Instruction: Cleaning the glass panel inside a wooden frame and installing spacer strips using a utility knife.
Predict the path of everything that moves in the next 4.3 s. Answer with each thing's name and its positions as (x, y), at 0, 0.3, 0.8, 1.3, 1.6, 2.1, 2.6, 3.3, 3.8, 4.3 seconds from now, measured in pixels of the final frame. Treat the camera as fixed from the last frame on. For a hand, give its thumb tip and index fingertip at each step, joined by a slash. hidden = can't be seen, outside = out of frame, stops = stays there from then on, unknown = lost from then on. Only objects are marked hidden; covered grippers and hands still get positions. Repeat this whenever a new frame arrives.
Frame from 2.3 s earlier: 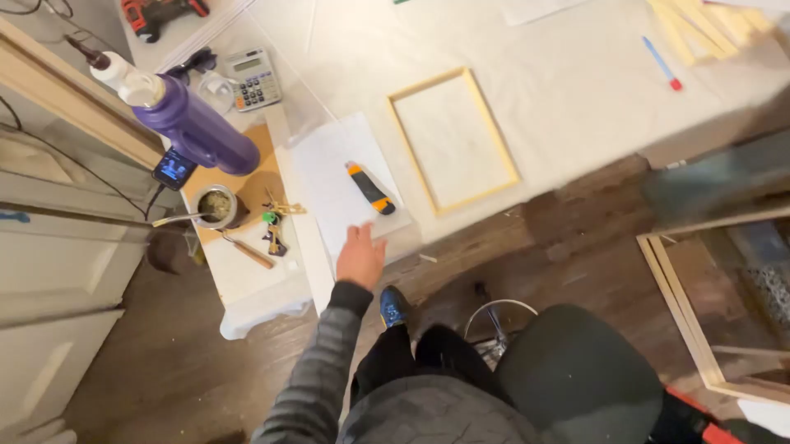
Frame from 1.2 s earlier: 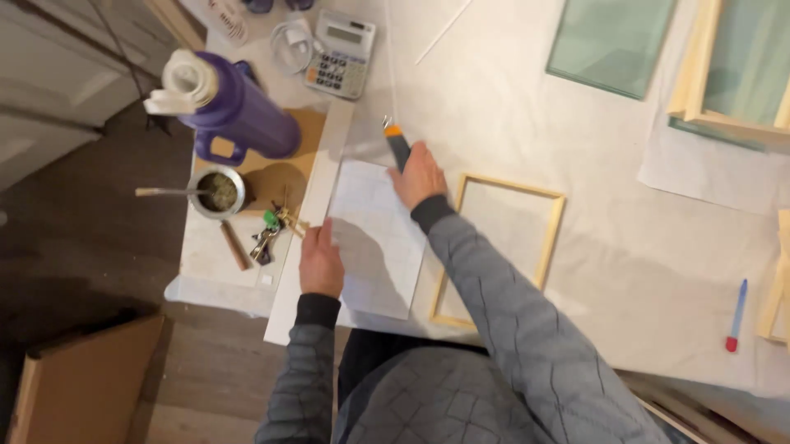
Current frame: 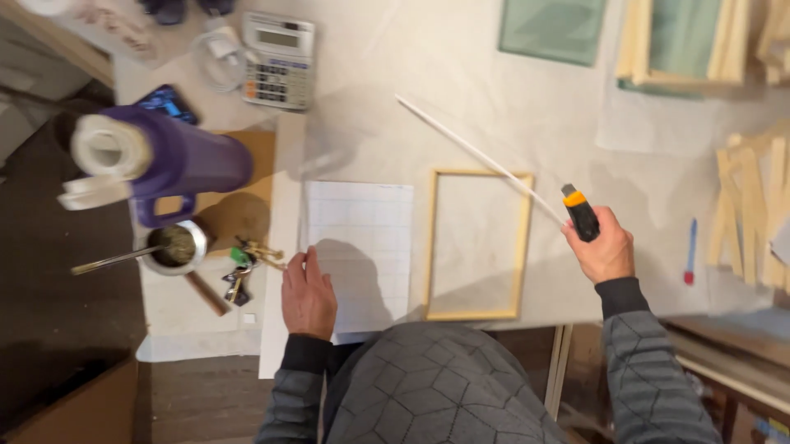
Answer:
black and orange utility knife: (581, 216) (620, 275) (658, 280) stops
rectangular wooden frame: (479, 245) (479, 245) (475, 249) (508, 256) (504, 257) (503, 261) (500, 260) (493, 255) (488, 251) (487, 250)
thin white spacer strip: (484, 159) (541, 208) (520, 182) (553, 225) (536, 274) (534, 293) (530, 293) (528, 291) stops
white grid-printed sheet: (358, 257) (355, 263) (370, 273) stops
left hand: (327, 276)/(312, 248) (395, 286)/(394, 263) (536, 308)/(520, 290) (527, 336)/(532, 318) (476, 337)/(476, 318) (459, 345)/(458, 326) (461, 335)/(461, 335) (463, 328)/(459, 325) stops
right hand: (564, 226)/(584, 218) (603, 285)/(620, 279) (559, 255)/(570, 243) (647, 275)/(649, 268) (625, 292)/(624, 288) (583, 308)/(582, 304) (596, 300)/(596, 293) (616, 294)/(616, 289) (625, 292)/(621, 283) (625, 280)/(629, 276)

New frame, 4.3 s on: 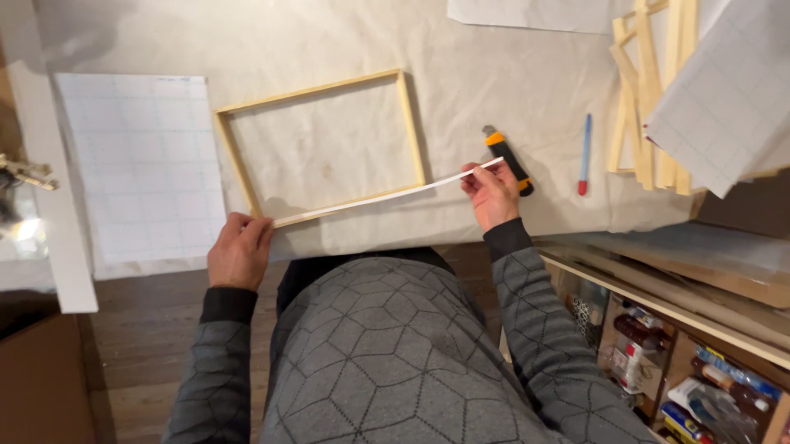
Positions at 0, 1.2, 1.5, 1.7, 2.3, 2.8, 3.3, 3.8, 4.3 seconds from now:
rectangular wooden frame: (323, 148) (336, 155) (337, 154) (336, 153) (326, 155) (293, 117) (282, 127) (285, 124) (291, 121)
thin white spacer strip: (393, 196) (393, 194) (395, 192) (395, 191) (491, 66) (374, 173) (362, 205) (362, 213) (368, 214)
left hand: (272, 229)/(269, 223) (284, 239)/(269, 209) (286, 240)/(270, 212) (286, 239)/(272, 213) (238, 199)/(251, 180) (314, 222)/(313, 218) (238, 226)/(209, 187) (247, 226)/(243, 205) (249, 224)/(246, 210)
right hand: (479, 170)/(484, 166) (471, 168)/(470, 164) (475, 167)/(474, 161) (476, 165)/(474, 159) (487, 91)/(458, 99) (396, 182)/(383, 163) (321, 209)/(322, 203) (315, 219)/(316, 212) (317, 215)/(319, 210)

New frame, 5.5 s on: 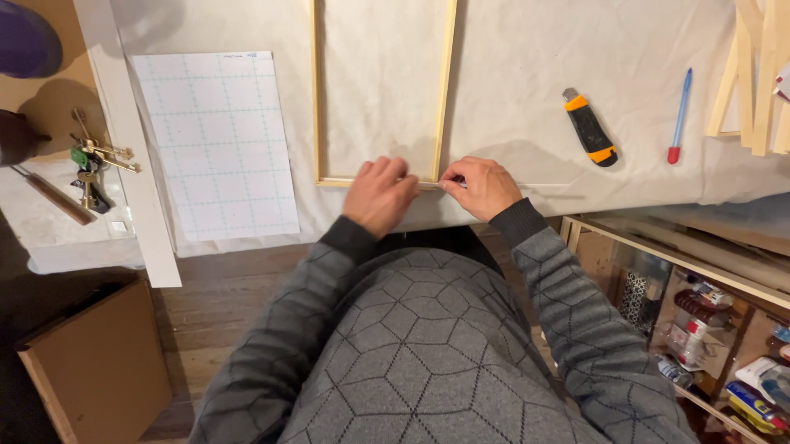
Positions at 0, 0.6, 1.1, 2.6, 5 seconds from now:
thin white spacer strip: (451, 185) (421, 172) (308, 179) (181, 135) (177, 131)
left hand: (413, 193)/(408, 186) (408, 180)/(408, 176) (287, 185)/(283, 183) (216, 153)/(209, 149) outside
right hand: (442, 183)/(448, 180) (456, 182)/(461, 172) (452, 188)/(450, 177) (436, 144)/(451, 145) outside

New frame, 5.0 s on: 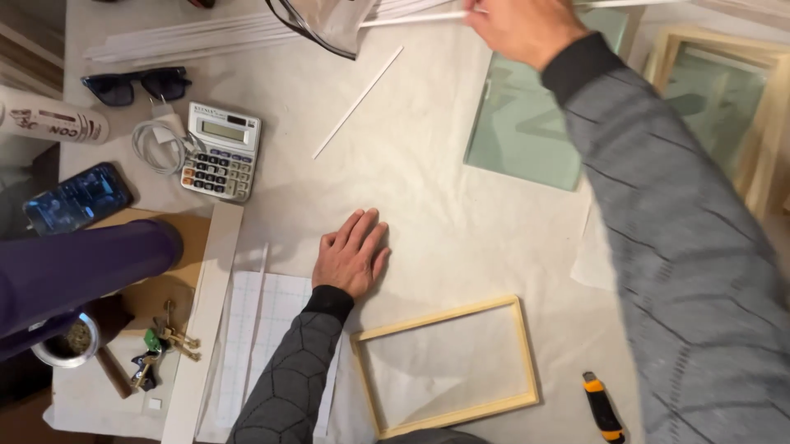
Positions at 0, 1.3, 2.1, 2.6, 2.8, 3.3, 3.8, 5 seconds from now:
rectangular wooden frame: (446, 368) (446, 368) (446, 368) (446, 368) (446, 368) (446, 368) (444, 356) (452, 399)
long white spacer strip: (543, 9) (461, 329) (597, 339) (461, 240) (408, 222) (342, 201) (319, 219) (319, 219)
left hand: (385, 248)/(382, 223) (463, 385)/(479, 392) outside outside outside (300, 396)/(295, 387) (306, 391)/(298, 383) outside/(365, 409)
right hand: (464, 20)/(472, 12) outside outside (512, 286)/(505, 272) (411, 264)/(407, 262) (437, 344)/(440, 330) (522, 395)/(537, 367) outside/(539, 423)

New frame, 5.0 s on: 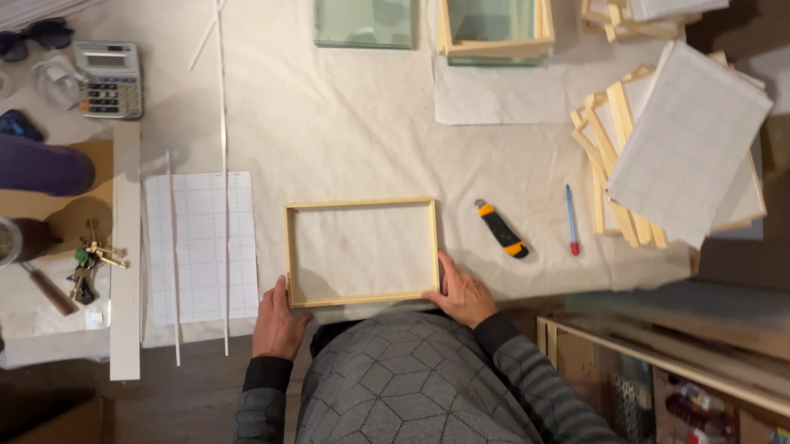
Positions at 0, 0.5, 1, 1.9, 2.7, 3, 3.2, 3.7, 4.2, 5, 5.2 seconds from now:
rectangular wooden frame: (363, 252) (377, 247) (387, 240) stops
left hand: (309, 319)/(283, 277) (312, 315)/(292, 292) (262, 363)/(243, 346) outside unknown
right hand: (427, 293)/(441, 248) (437, 300)/(443, 252) (385, 318)/(397, 270) outside outside outside outside outside outside outside/(47, 442) outside

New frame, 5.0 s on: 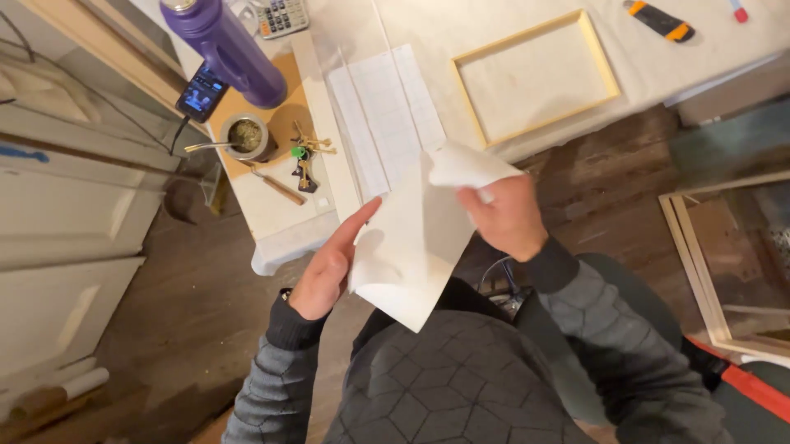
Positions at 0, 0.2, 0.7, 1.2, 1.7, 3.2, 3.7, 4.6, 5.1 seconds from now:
white toilet paper roll: (389, 261) (394, 231) (549, 123) (605, 63) (607, 20) outside outside outside outside
wad of white toilet paper: hidden hidden hidden (684, 27) outside outside stops
left hand: (341, 248)/(368, 198) (316, 223)/(363, 168) (478, 72)/(500, 44) outside outside outside outside outside outside
right hand: (458, 189)/(446, 168) (427, 265)/(405, 246) (600, 146)/(559, 102) (721, 26)/(681, 10) outside (657, 43)/(623, 14) (667, 36)/(626, 26) outside outside

